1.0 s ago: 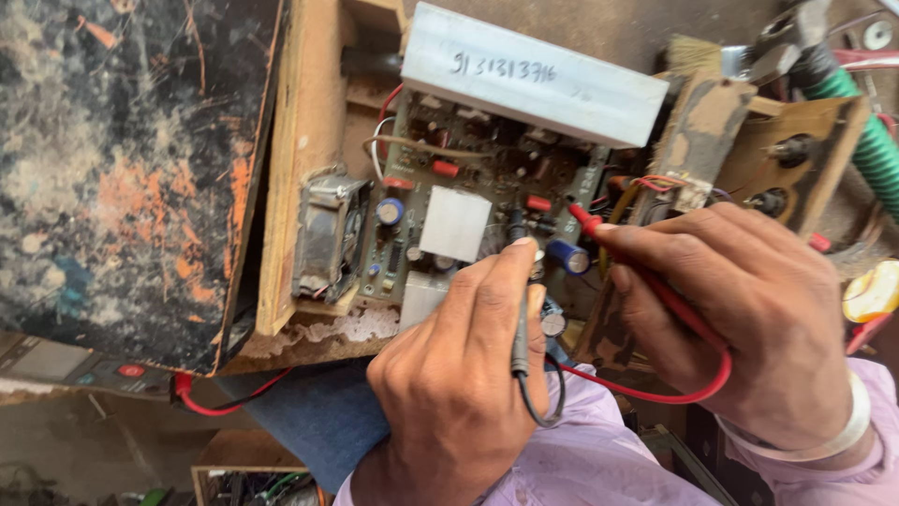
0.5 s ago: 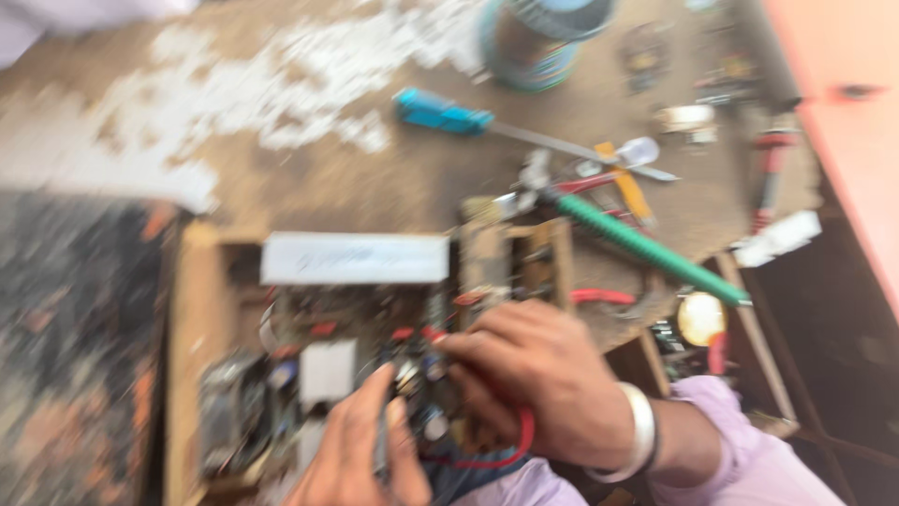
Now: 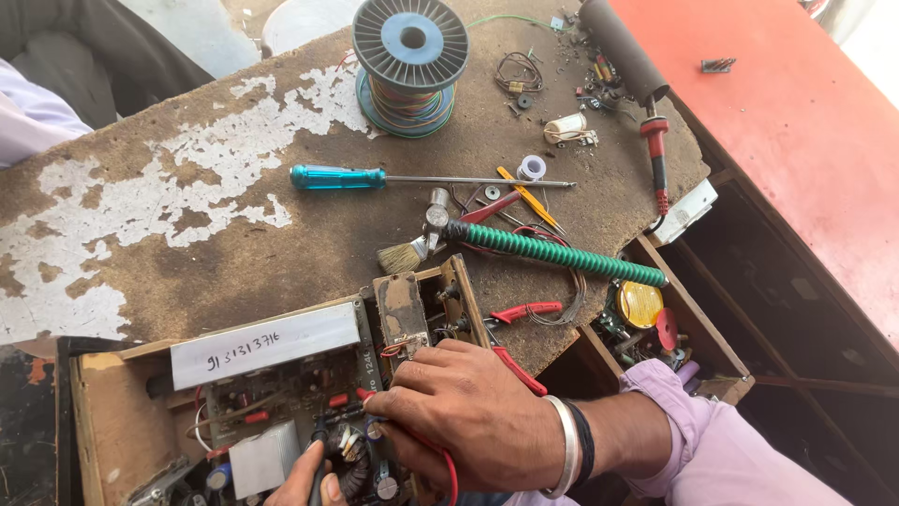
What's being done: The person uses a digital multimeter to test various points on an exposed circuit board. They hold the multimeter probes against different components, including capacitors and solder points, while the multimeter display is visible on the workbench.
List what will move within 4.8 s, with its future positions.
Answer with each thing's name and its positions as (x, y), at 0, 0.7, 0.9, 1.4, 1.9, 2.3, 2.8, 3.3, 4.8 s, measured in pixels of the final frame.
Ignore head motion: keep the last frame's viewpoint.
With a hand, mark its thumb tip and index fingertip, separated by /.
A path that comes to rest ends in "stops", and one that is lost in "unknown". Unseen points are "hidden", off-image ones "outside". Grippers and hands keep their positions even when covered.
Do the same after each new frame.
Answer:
red multimeter probe: (388, 413) (391, 409) (395, 412) (395, 426) (391, 431) (388, 431) (384, 429) (396, 436) (390, 447)
black multimeter probe: (319, 467) (319, 469) (326, 473) (336, 487) (329, 497) (329, 497) (325, 495) (342, 465) (343, 470)
left hand: (327, 468)/(309, 446) (331, 468)/(310, 446) (337, 476)/(315, 451) (340, 482)/(329, 439) (337, 489)/(321, 448) (336, 489)/(316, 443) (333, 490)/(310, 441) (350, 461)/(332, 437) (343, 461)/(328, 434)
right hand: (390, 442)/(372, 407) (395, 439)/(375, 401) (397, 438)/(377, 404) (400, 451)/(376, 419) (392, 454)/(372, 420) (387, 454)/(369, 422) (386, 451)/(366, 421) (396, 457)/(377, 428) (387, 465)/(366, 438)

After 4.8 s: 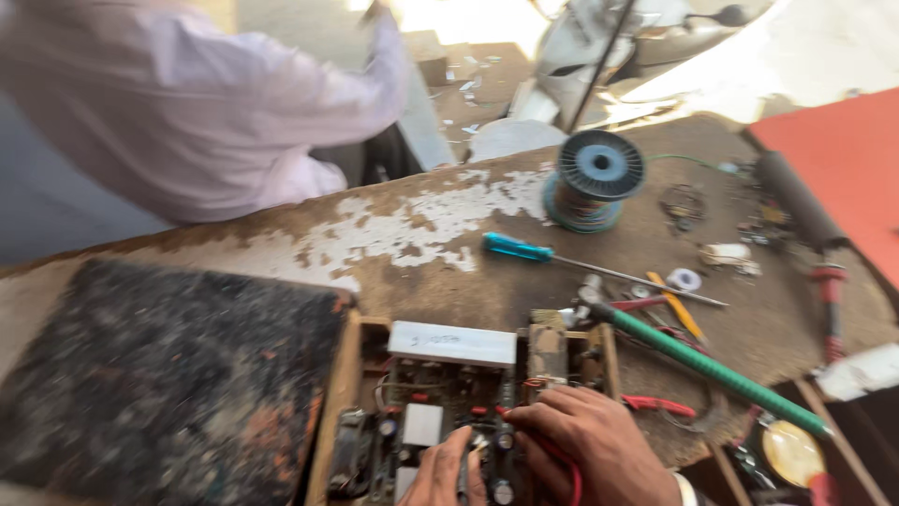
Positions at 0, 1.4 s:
red multimeter probe: (528, 430) (530, 411)
right hand: (524, 443)/(512, 417) (527, 425)/(512, 399)

